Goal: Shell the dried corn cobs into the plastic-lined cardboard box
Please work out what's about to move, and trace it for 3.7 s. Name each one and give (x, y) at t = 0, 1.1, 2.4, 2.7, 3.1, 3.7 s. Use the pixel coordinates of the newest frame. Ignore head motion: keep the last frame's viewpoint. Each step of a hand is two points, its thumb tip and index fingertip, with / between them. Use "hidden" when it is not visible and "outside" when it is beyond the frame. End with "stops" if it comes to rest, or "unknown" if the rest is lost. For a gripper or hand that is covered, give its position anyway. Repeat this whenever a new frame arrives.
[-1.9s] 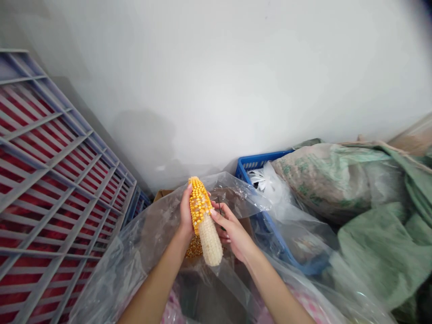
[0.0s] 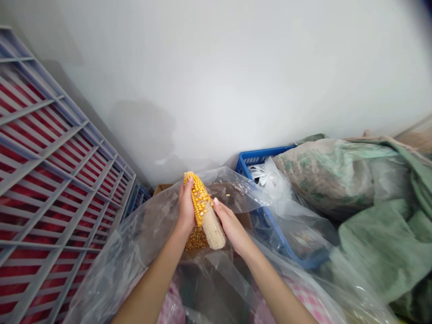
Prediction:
right hand: (213, 199)/(202, 202) (206, 207)/(208, 201) (206, 202)/(208, 214) (207, 201)/(211, 216) (201, 205)/(206, 214) (208, 198)/(207, 205)

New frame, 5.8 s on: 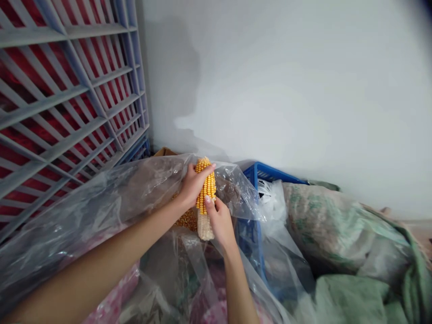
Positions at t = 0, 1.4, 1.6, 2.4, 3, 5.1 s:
left hand: (216, 165)/(203, 168) (222, 171)/(208, 173) (222, 171)/(207, 173) (224, 168)/(211, 170) (217, 163)/(206, 164) unknown

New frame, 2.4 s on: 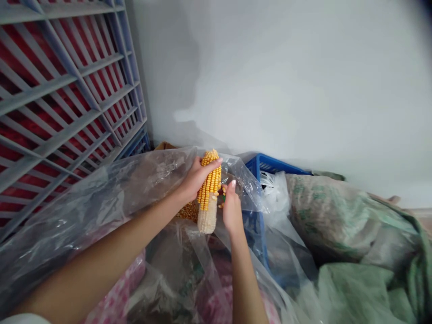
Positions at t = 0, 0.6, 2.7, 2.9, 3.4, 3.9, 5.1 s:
partly shelled corn cob: (209, 191) (207, 185) (207, 183) (215, 187) (221, 194) (214, 189) (210, 200)

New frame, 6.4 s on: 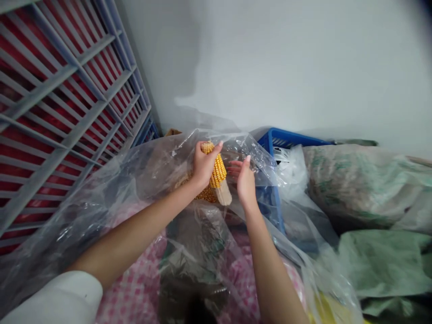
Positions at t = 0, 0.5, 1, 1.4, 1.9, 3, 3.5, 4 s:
partly shelled corn cob: (217, 174) (220, 177) (222, 178) (214, 171) (215, 171) (188, 152) (185, 146) (194, 153)
green-handled screwdriver: (195, 183) (195, 183) (195, 183) (195, 183) (195, 183) (195, 183) (204, 180) (213, 176)
left hand: (223, 143)/(211, 147) (223, 136)/(223, 150) (218, 132)/(220, 148) (199, 126)/(206, 139) (209, 122)/(213, 138) (189, 108)/(191, 121) (188, 105)/(191, 117) (198, 114)/(201, 125)

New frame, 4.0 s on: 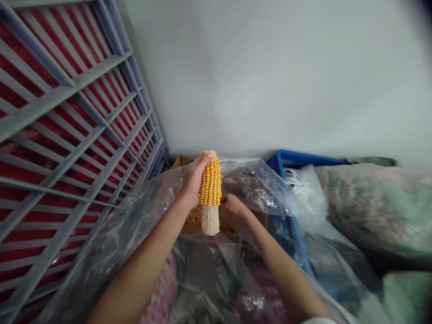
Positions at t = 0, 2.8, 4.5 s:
partly shelled corn cob: (211, 192) (242, 223) (242, 223)
green-handled screwdriver: (224, 201) (280, 221) (264, 216)
left hand: (214, 155)/(216, 162) (251, 180)/(246, 185) (249, 176)/(246, 183)
right hand: (214, 201)/(217, 202) (341, 211)/(315, 240) (309, 194)/(292, 224)

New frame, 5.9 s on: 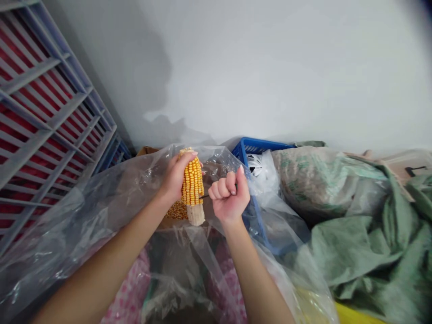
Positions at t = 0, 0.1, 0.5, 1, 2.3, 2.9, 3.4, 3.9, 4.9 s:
partly shelled corn cob: (193, 187) (193, 187) (193, 188) (197, 171) (185, 173) (180, 168) (182, 175) (165, 185) (220, 189)
green-handled screwdriver: (217, 193) (216, 192) (210, 187) hidden (218, 189) (206, 187) (200, 193) (205, 198) (255, 183)
left hand: (198, 153)/(196, 158) (199, 154)/(197, 160) (207, 163)/(199, 169) (206, 161)/(197, 159) (166, 142)/(167, 147) (164, 142)/(169, 145) (179, 140)/(179, 147) (178, 144)/(177, 151) (202, 191)/(218, 202)
right hand: (244, 162)/(234, 194) (241, 162)/(232, 194) (218, 166)/(212, 192) (211, 173)/(202, 195) (250, 173)/(231, 199) (196, 180)/(195, 186) (194, 192)/(190, 190) (196, 190)/(190, 189) (249, 169)/(247, 166)

